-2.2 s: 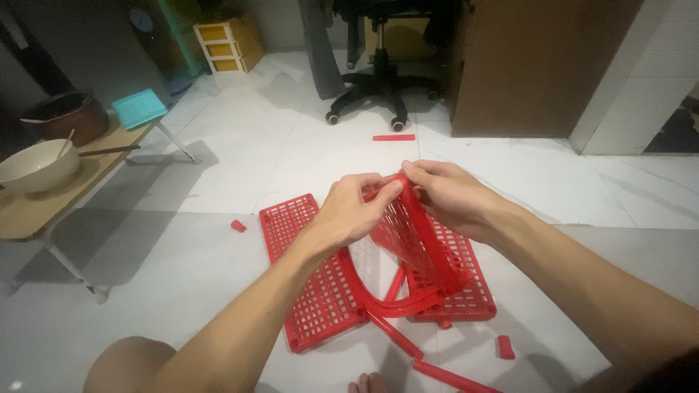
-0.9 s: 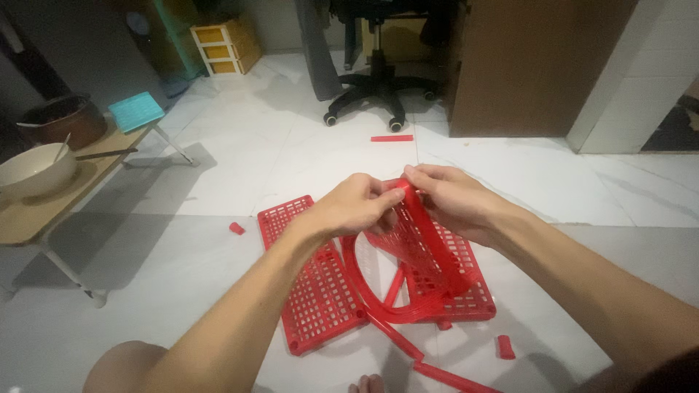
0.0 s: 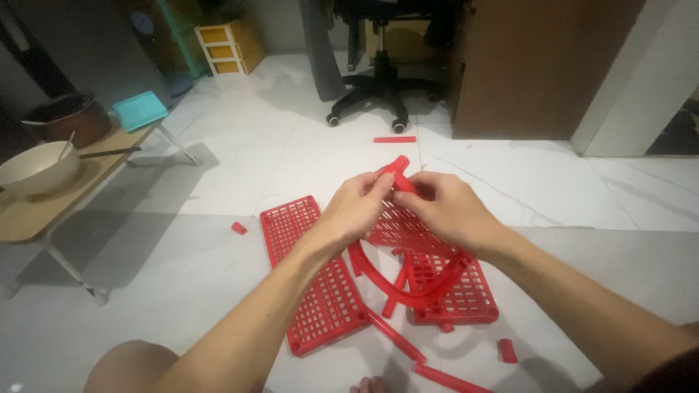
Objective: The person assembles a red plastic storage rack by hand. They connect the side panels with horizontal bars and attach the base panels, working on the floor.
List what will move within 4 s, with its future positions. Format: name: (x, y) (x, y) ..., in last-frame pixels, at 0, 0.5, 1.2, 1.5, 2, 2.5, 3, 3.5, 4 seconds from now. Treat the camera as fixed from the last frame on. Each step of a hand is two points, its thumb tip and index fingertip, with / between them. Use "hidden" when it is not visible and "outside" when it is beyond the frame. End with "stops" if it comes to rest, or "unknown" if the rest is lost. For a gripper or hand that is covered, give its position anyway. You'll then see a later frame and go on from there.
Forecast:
red lattice panel with corner pegs: (411, 224) (405, 222) (404, 221) (403, 222) (400, 214) (383, 197) stops
red U-shaped handle: (404, 298) (405, 298) (408, 294) (408, 295) (405, 291) (386, 245) (390, 248) (392, 261) (395, 269)
left hand: (387, 176)/(387, 188) (390, 175)/(388, 188) (390, 173)/(390, 180) (390, 174)/(387, 181) (379, 174)/(382, 182) (335, 159)/(350, 178) (337, 178)/(353, 203) (368, 201)/(351, 188) (376, 197)/(366, 191)
right hand: (399, 197)/(400, 193) (401, 191)/(401, 186) (405, 184)/(406, 181) (404, 185)/(408, 181) (397, 191)/(402, 179) (442, 176)/(457, 184) (447, 162)/(430, 181) (436, 159)/(427, 178) (426, 165)/(418, 187)

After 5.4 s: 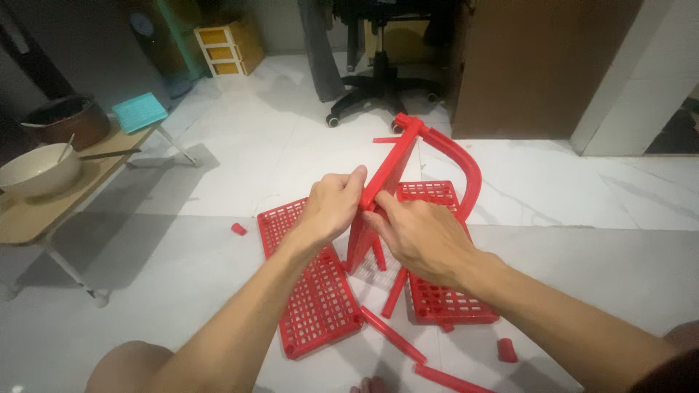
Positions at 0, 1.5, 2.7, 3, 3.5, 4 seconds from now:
red lattice panel with corner pegs: (377, 196) (369, 197) (353, 198) (352, 200) (351, 209) (361, 192)
red U-shaped handle: (473, 188) (449, 190) (434, 286) (446, 298) (464, 324) (497, 355)
left hand: (362, 164)/(361, 199) (365, 167)/(365, 191) (362, 167)/(353, 188) (358, 180)/(355, 180) (343, 165)/(340, 172) (304, 146)/(314, 154)
right hand: (370, 217)/(382, 217) (377, 221)/(398, 235) (417, 200)/(411, 233) (428, 254)/(433, 267) (451, 260)/(457, 254) (435, 240)/(429, 254)

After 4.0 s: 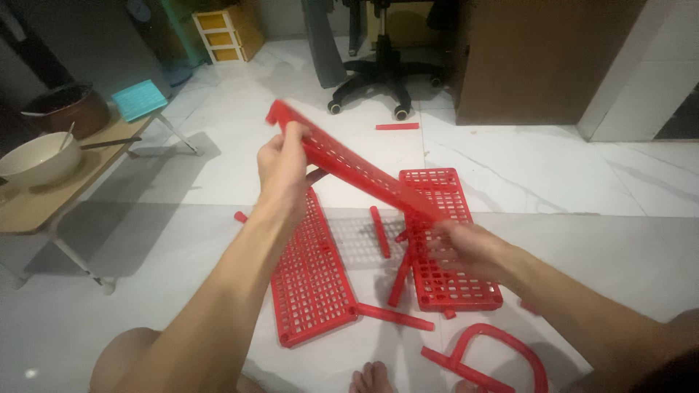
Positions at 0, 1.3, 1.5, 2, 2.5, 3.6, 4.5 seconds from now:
red lattice panel with corner pegs: (360, 175) (366, 185) (351, 178) (347, 208) (344, 209) (349, 203) (344, 211)
red plastic tube: (394, 318) (394, 318) (394, 318) (384, 311) (399, 316) (414, 177) (406, 158)
left hand: (301, 127)/(312, 135) (320, 245)/(322, 247) (320, 232)/(315, 245) (324, 241)/(323, 249) (331, 233)/(327, 230) (351, 161)/(343, 152) (349, 166)/(340, 151)
right hand: (435, 223)/(430, 237) (402, 142)/(393, 148) (384, 186)/(376, 191) (402, 323)/(393, 324) (419, 347)/(404, 332) (386, 173)/(388, 167) (376, 166)/(373, 140)

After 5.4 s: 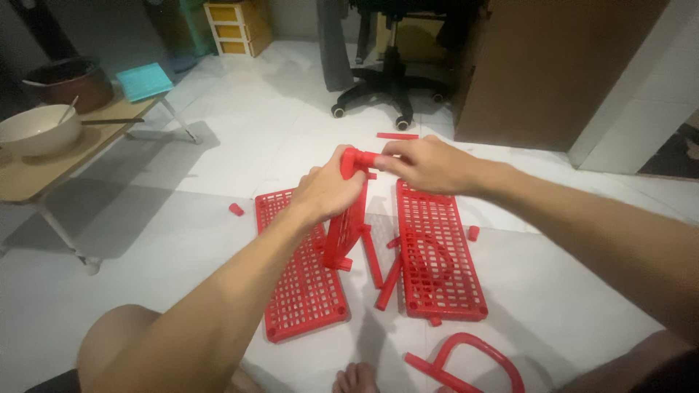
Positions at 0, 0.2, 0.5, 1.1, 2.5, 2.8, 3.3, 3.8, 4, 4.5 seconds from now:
red plastic tube: (410, 166) (414, 163) (410, 166) (429, 183) (428, 192) (413, 173) (408, 175) (409, 176) (411, 177) (414, 189)
left hand: (360, 174)/(355, 154) (360, 172)/(354, 155) (357, 174)/(354, 156) (361, 188)/(359, 161) (361, 195)/(355, 164) (353, 185)/(344, 158) (351, 190)/(342, 161) (351, 184)/(342, 161) (352, 186)/(343, 163) (353, 198)/(342, 168)
right hand: (379, 164)/(389, 169) (375, 166)/(393, 163) (372, 162)/(383, 172) (377, 165)/(400, 196) (379, 174)/(399, 206) (373, 180)/(384, 171) (369, 175)/(380, 196) (381, 181)/(392, 181) (382, 180)/(393, 186) (408, 155)/(414, 197)

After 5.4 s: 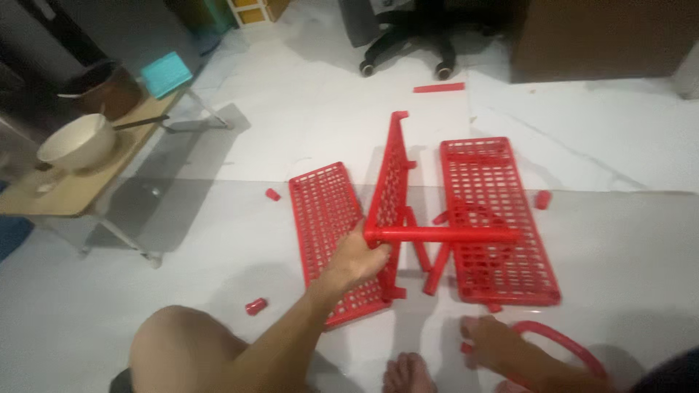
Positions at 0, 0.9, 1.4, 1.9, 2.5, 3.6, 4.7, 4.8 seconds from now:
red lattice panel with corner pegs: (390, 202) (374, 182) (387, 193) (390, 182) (387, 181) (389, 186) stops
red plastic tube: (448, 235) (408, 82) (408, 48) (441, 39) (446, 48) (464, 54) (466, 55) (474, 57)
red plastic tube: (510, 370) (482, 193) (504, 183) (494, 187) (506, 192) (489, 164) (477, 168) (480, 163)
left hand: (385, 245)/(381, 225) (377, 184)/(374, 168) (366, 116)/(370, 132) (366, 93)/(377, 114) (368, 87)/(384, 110) (380, 88)/(410, 116) (382, 91)/(413, 119) (383, 93)/(410, 120)
right hand: (464, 331)/(472, 325) (493, 180)/(486, 188) (460, 161)/(461, 173) (447, 165)/(419, 140) (419, 153)/(406, 127) (408, 158)/(411, 137) (398, 134)/(417, 155) (403, 133)/(432, 166)

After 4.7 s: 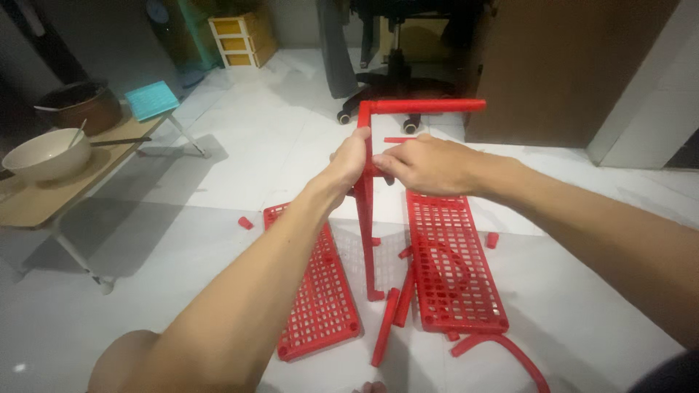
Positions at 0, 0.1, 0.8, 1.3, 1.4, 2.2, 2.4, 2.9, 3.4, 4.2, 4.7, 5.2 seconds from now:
red lattice panel with corner pegs: (365, 204) (368, 205) (364, 204) (365, 205) (363, 205) (361, 205) (364, 206) (364, 208) (360, 206) (344, 191) (332, 178) (343, 195)
red plastic tube: (428, 106) (434, 107) (424, 103) (428, 107) (426, 106) (420, 104) (427, 105) (420, 106) (417, 106) (366, 87) (350, 109) (367, 169)
red plastic tube: (435, 171) (437, 172) (440, 166) (436, 178) (437, 176) (441, 173) (436, 179) (444, 173) (439, 172) (398, 145) (394, 211) (350, 278)
red plastic tube: (384, 327) (384, 327) (384, 327) (384, 327) (384, 327) (384, 327) (384, 327) (384, 327) (384, 327) (384, 327) (386, 325) (402, 277)
left hand: (363, 126)/(387, 152) (364, 128)/(384, 153) (359, 128)/(368, 147) (360, 133)/(360, 141) (359, 134)/(358, 143) (356, 133)/(355, 143) (360, 136)/(357, 145) (361, 133)/(353, 142) (354, 134)/(351, 146) (326, 139)/(331, 152) (316, 189)/(317, 175) (306, 198)/(308, 193)
right hand: (377, 158)/(390, 178) (380, 158)/(402, 189) (401, 161)/(396, 157) (390, 158)/(427, 192) (390, 153)/(429, 189) (405, 158)/(434, 183) (406, 162)/(434, 194) (410, 159)/(426, 177) (403, 155)/(426, 179) (398, 288)/(399, 280) (391, 310)/(393, 311) (397, 260)/(401, 256)

